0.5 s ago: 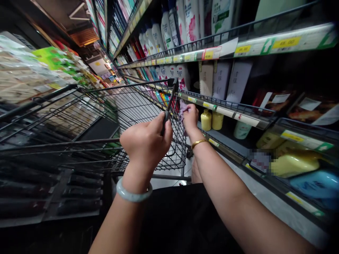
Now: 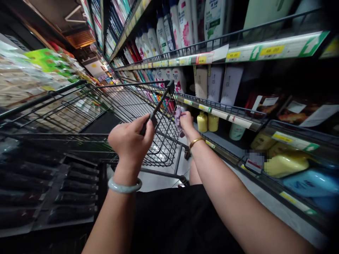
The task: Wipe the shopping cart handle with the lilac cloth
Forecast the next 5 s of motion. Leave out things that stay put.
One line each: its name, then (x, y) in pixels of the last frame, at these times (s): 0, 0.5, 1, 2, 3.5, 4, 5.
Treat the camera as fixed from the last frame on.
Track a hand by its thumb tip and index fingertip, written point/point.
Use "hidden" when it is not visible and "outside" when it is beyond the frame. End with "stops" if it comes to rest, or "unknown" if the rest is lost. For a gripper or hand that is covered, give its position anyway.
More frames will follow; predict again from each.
black wire shopping cart: (111, 121) (118, 118) (114, 116) (111, 117) (109, 118) (106, 121) (101, 126)
lilac cloth: (179, 119) (169, 119) (161, 127) (149, 136) (147, 125) (136, 138) (135, 168)
left hand: (149, 121)/(147, 116) (139, 119)/(137, 116) (137, 117)/(135, 114) (133, 118)/(132, 117) (142, 114)/(136, 120) (130, 120)/(123, 129) (120, 126)/(113, 136)
right hand: (179, 116)/(180, 114) (173, 114)/(172, 112) (165, 121)/(164, 121) (153, 136)/(150, 136) (154, 123)/(148, 123) (141, 134)/(134, 134) (123, 187)/(120, 186)

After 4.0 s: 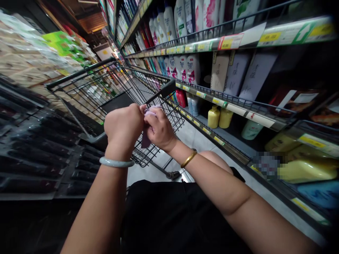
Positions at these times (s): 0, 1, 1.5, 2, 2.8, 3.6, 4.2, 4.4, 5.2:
black wire shopping cart: (119, 106) (114, 110) (115, 110) (115, 111) (109, 119) (126, 121) (126, 116) (119, 110) (119, 112)
lilac cloth: (147, 126) (144, 155) (158, 146) (144, 136) (133, 121) (158, 105) (169, 106) (164, 111) (152, 120)
left hand: (143, 107)/(135, 116) (133, 112)/(125, 122) (133, 112)/(124, 123) (130, 118)/(122, 129) (125, 134)/(117, 147) (123, 132)/(112, 145) (117, 125)/(114, 125) (153, 118)/(144, 113) (134, 122)/(131, 129)
right hand: (152, 123)/(146, 122) (132, 172)/(129, 171) (142, 154)/(137, 153) (143, 135)/(136, 137) (139, 117)/(128, 113) (171, 96)/(169, 92) (170, 105)/(170, 98) (166, 112)/(163, 108) (155, 121)/(150, 116)

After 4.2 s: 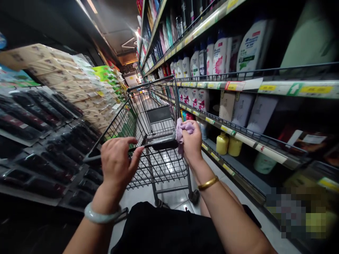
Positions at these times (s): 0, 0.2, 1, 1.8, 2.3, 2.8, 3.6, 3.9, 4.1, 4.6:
black wire shopping cart: (148, 138) (145, 133) (143, 133) (127, 135) (114, 140) (110, 143) (112, 144) (110, 147) (107, 146) (113, 138)
lilac cloth: (182, 132) (177, 135) (166, 141) (146, 134) (146, 132) (128, 142) (133, 139) (133, 146) (132, 151) (130, 150)
left hand: (142, 145)/(137, 143) (170, 142)/(162, 136) (153, 143)/(149, 148) (128, 147)/(134, 154) (119, 148)/(127, 156) (118, 151)/(129, 154) (133, 155)/(119, 144) (130, 153)/(99, 150) (120, 159)/(94, 154) (114, 162)/(89, 159)
right hand: (183, 130)/(184, 126) (178, 135)/(176, 132) (168, 143)/(165, 138) (151, 136)/(142, 134) (148, 134)/(145, 130) (132, 146)/(127, 142) (136, 141)/(131, 136) unknown

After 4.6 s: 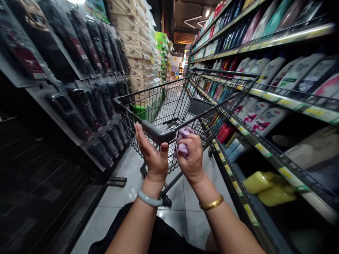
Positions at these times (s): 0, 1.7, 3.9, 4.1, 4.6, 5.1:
black wire shopping cart: (177, 116) hidden (157, 126) (156, 130) (153, 128) (147, 131)
lilac cloth: (183, 140) (177, 136) (186, 134) (170, 127) (190, 125) (180, 121)
right hand: (182, 147)/(181, 144) (180, 140)/(176, 134) (174, 140)/(172, 134) (164, 135)/(164, 130) (184, 126)/(183, 121) unknown

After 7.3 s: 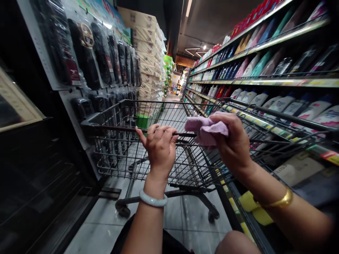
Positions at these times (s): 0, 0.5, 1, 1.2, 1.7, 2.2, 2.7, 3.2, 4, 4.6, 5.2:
black wire shopping cart: (172, 145) (175, 142) (181, 145) (182, 144) (190, 140) (196, 140) (221, 139) (216, 141) (218, 144) (213, 143) (210, 144)
lilac cloth: (205, 130) (199, 136) (207, 142) (209, 150) (209, 149) (230, 144) (258, 138) (272, 146) (225, 153) (209, 155) (185, 170)
left hand: (175, 135)/(176, 133) (174, 135)/(176, 132) (179, 136)/(182, 131) (187, 137)/(190, 130) (192, 136)/(192, 133) (191, 134)/(189, 133) (233, 123)/(218, 124) (244, 138)/(218, 143) (242, 144)/(221, 146) (235, 141)/(216, 143) (236, 141)/(220, 145)
right hand: (203, 132)/(197, 120) (198, 139)/(197, 129) (203, 146)/(200, 144) (200, 155)/(196, 154) (213, 152)/(212, 150) (233, 149)/(234, 144) (256, 144)/(264, 136) (270, 149)/(282, 143) (228, 159)/(224, 155) (213, 162)/(208, 156) (188, 173)/(182, 170)

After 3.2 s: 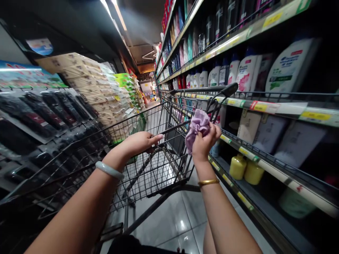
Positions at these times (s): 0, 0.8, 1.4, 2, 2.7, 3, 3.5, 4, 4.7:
black wire shopping cart: (143, 152) (149, 152) (148, 152) (144, 155) (141, 154) (141, 153) (140, 157) (136, 157) (148, 147)
lilac cloth: (197, 128) (174, 150) (159, 160) (145, 184) (151, 173) (148, 188) (148, 176) (147, 185) (155, 165)
left hand: (165, 137)/(155, 148) (169, 141)/(159, 150) (166, 140)/(157, 147) (166, 140)/(158, 149) (161, 142)/(153, 148) (160, 145)/(149, 151) (158, 153)/(145, 156) (159, 152)/(148, 153) (152, 136)/(147, 145)
right hand: (198, 132)/(201, 123) (178, 155)/(174, 152) (164, 165)/(159, 161) (149, 186)/(143, 187) (155, 174)/(154, 174) (153, 184)/(152, 184) (152, 179)/(152, 179) (151, 186)/(150, 186) (162, 165)/(160, 166)

